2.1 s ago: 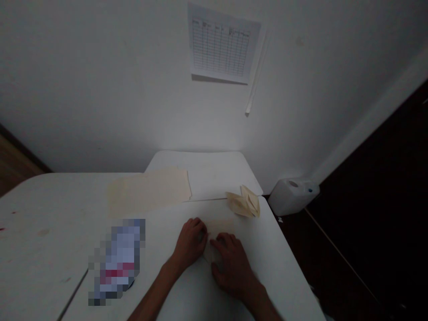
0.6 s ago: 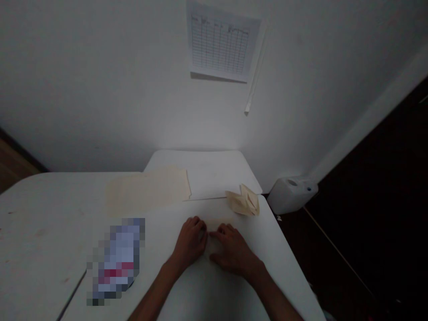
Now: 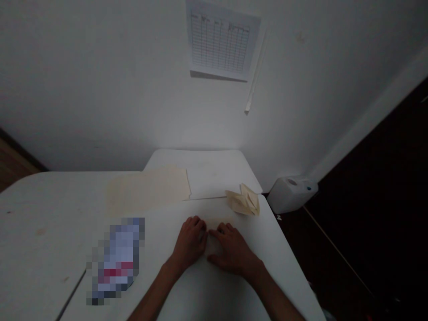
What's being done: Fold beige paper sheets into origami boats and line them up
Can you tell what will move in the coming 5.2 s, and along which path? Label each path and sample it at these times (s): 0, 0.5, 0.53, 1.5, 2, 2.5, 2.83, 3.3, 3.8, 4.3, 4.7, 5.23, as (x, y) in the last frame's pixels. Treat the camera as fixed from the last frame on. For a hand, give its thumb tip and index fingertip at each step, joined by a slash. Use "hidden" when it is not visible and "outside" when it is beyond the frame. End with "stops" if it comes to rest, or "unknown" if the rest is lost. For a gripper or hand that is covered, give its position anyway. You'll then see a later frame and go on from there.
left hand: (204, 232)/(206, 232) (204, 233)/(206, 234) (204, 234)/(205, 234) (198, 275)/(212, 267) (197, 276)/(212, 267) (198, 274)/(212, 267) (199, 274)/(213, 266) (197, 273)/(213, 265) (195, 273)/(211, 262) (195, 274)/(211, 262) (195, 276)/(211, 263) (195, 268)/(207, 256)
right hand: (210, 261)/(209, 235) (211, 262)/(209, 236) (211, 262)/(209, 236) (211, 259)/(208, 234) (214, 250)/(209, 231) (214, 248)/(209, 238) (215, 250)/(207, 243) (214, 259)/(209, 235) (212, 265)/(209, 233) (211, 263)/(209, 233) (209, 266)/(209, 233) (211, 268)/(209, 234)

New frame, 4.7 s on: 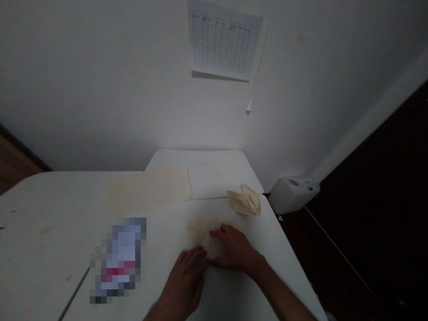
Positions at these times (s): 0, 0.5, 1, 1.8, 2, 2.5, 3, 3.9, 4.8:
left hand: (196, 276)/(212, 264) (197, 268)/(208, 256) (197, 271)/(210, 258) (182, 246)/(187, 235) (178, 243)/(183, 231) (194, 271)/(211, 258) (183, 251)/(191, 238) (204, 250)/(212, 243) (211, 259)/(212, 252)
right hand: (210, 267)/(210, 233) (212, 268)/(210, 234) (211, 265)/(210, 234) (213, 269)/(210, 234) (213, 269)/(210, 234) (212, 267)/(210, 234) (213, 269)/(210, 234) (229, 266)/(223, 246) (233, 266)/(224, 250)

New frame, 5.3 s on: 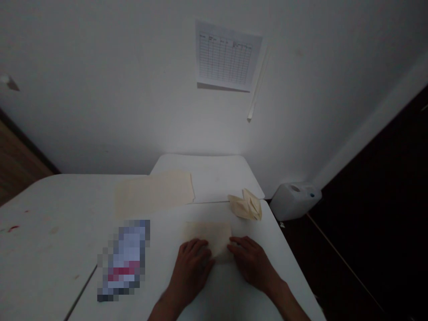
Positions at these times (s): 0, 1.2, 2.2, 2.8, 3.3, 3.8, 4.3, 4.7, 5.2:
partly folded beige paper sheet: (215, 243) (211, 243) (206, 242) stops
left hand: (209, 260)/(211, 257) (203, 263)/(212, 251) (203, 262)/(209, 257) (203, 264)/(209, 260) (203, 265)/(211, 266) (206, 262)/(208, 266) (205, 262)/(209, 259) stops
right hand: (240, 257)/(228, 248) (232, 257)/(228, 262) (213, 241)/(208, 231) (213, 240)/(210, 230) (212, 238)/(208, 230) (211, 238)/(207, 229) (211, 237)/(207, 227) (211, 236)/(207, 226) (214, 236)/(210, 225)

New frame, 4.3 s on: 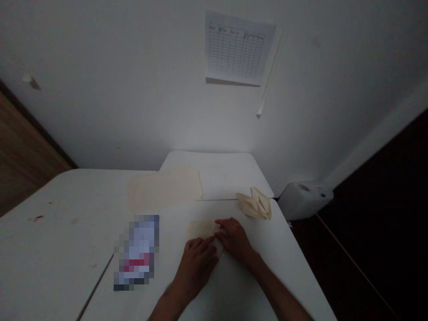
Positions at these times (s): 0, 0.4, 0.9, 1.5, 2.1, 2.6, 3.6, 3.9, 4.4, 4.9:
right hand: (218, 234)/(214, 223) (219, 233)/(215, 223) (221, 232)/(217, 222) (228, 243)/(221, 241) (227, 267)/(215, 257) (233, 248)/(226, 238) (230, 242)/(224, 231) (235, 239)/(230, 232) (222, 249)/(213, 235) (234, 242)/(228, 231)

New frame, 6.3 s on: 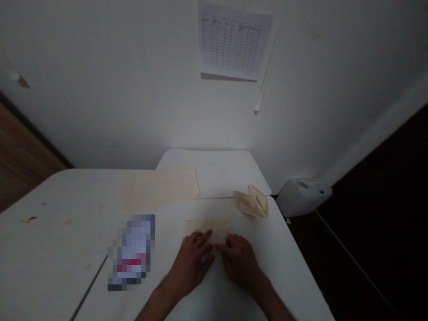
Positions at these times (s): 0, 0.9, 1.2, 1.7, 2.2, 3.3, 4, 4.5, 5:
left hand: (211, 256)/(215, 252) (207, 251)/(215, 248) (201, 238)/(210, 237) (198, 233)/(206, 220) (199, 232)/(204, 219) (199, 234)/(202, 227) (191, 239)/(202, 235) (187, 242)/(201, 236) (196, 247)/(211, 237)
right hand: (226, 252)/(216, 246) (220, 235)/(219, 236) (218, 235)/(217, 238) (217, 232)/(212, 218) (218, 234)/(212, 215) (222, 229)/(221, 228) (228, 236)/(221, 233) (216, 237)/(215, 238) (213, 243)/(210, 235)

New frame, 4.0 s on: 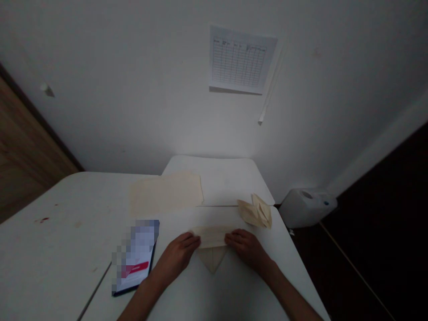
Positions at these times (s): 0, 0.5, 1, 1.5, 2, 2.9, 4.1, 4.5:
left hand: (194, 247)/(205, 244) (190, 250)/(203, 245) (198, 255)/(213, 246) (206, 250)/(213, 243) (199, 250)/(209, 245) (208, 260)/(207, 247) (205, 264)/(217, 249) (205, 264)/(216, 251)
right hand: (231, 245)/(223, 242) (218, 246)/(217, 247) (215, 252)/(213, 244) (223, 246)/(218, 239) (221, 246)/(218, 244) (226, 249)/(219, 244) (222, 250)/(212, 240) (234, 249)/(228, 239)

